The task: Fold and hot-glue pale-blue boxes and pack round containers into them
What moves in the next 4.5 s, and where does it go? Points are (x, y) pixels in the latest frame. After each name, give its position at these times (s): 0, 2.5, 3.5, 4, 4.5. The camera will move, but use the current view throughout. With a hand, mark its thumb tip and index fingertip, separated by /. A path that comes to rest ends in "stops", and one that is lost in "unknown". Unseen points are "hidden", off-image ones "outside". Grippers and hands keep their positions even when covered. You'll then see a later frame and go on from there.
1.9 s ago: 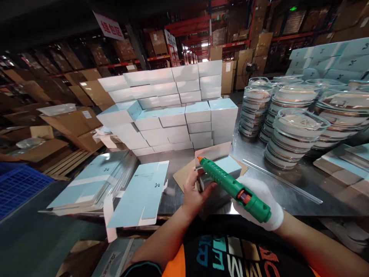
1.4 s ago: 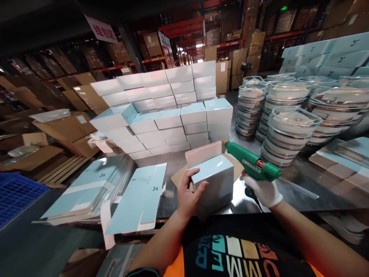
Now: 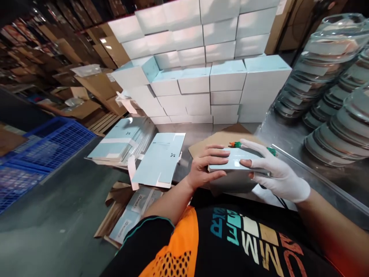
pale-blue box: (235, 169) hidden (165, 66) stops
right hand: (247, 173)/(239, 164) (240, 187)/(233, 173) (241, 176)/(234, 172) (240, 178)/(235, 173) (211, 170)/(212, 158)

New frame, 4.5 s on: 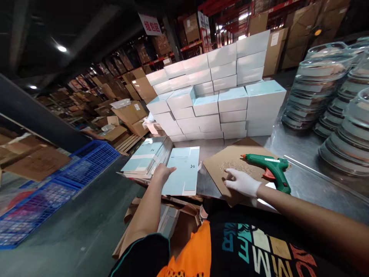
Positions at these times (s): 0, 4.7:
pale-blue box: (182, 170) (278, 176)
left hand: (176, 167)/(169, 167) (253, 178)/(243, 153)

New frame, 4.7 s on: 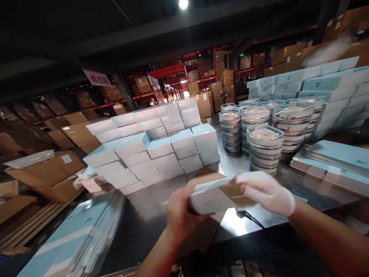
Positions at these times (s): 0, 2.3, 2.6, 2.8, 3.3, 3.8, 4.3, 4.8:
green hot glue gun: hidden (220, 187) (228, 180) (231, 177) (241, 191) stops
pale-blue box: (214, 195) (207, 198) (207, 204) (207, 208) (217, 206) (216, 201) (220, 204) (174, 151)
left hand: (208, 204)/(193, 183) (205, 194)/(194, 185) (195, 192)/(184, 184) (186, 190)/(179, 183) (200, 193)/(195, 183) (204, 197)/(206, 185) (209, 197)/(211, 183) (163, 172)/(149, 158)

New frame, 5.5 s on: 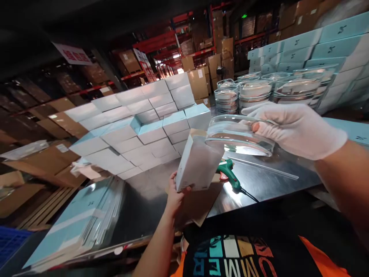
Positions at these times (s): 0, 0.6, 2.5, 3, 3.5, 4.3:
green hot glue gun: (227, 169) hidden (220, 179) (235, 156) (223, 169) (217, 164)
pale-blue box: (199, 162) (212, 182) (202, 188) (201, 181) (195, 182) (198, 185)
round glass container: (239, 135) (219, 167) hidden hidden hidden hidden
left hand: (192, 185)/(178, 172) (201, 199)/(188, 181) (197, 181)/(190, 173) (196, 183)/(188, 174) (181, 181)/(179, 174) (191, 190)/(194, 184)
right hand: (247, 126)/(259, 137) (214, 153)/(217, 150) (216, 184)/(218, 183) (225, 169)/(229, 169) (223, 157)/(225, 162) (210, 182)/(203, 180)

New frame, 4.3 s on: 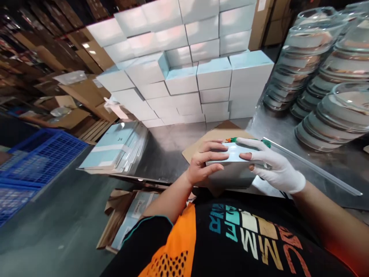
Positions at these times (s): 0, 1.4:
pale-blue box: (232, 164) (179, 61)
left hand: (225, 168)/(227, 160) (156, 62)/(161, 72)

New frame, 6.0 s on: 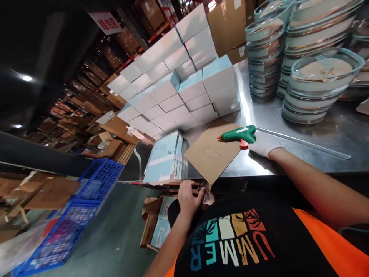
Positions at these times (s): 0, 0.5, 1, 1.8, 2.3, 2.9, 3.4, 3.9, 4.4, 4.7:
green hot glue gun: hidden (240, 135) (238, 139) (238, 142) (244, 133) (226, 155) stops
brown cardboard sheet: (213, 151) (227, 158) (229, 152) (230, 153) (234, 153) stops
left hand: (201, 184)/(194, 181) (209, 189)/(212, 171) (215, 171)/(212, 159) (218, 170)/(216, 158) (216, 172)/(215, 166) (220, 170)/(221, 160) (231, 162)/(225, 149) (227, 172)/(224, 158) (233, 161)/(227, 147) (230, 158)/(223, 144)

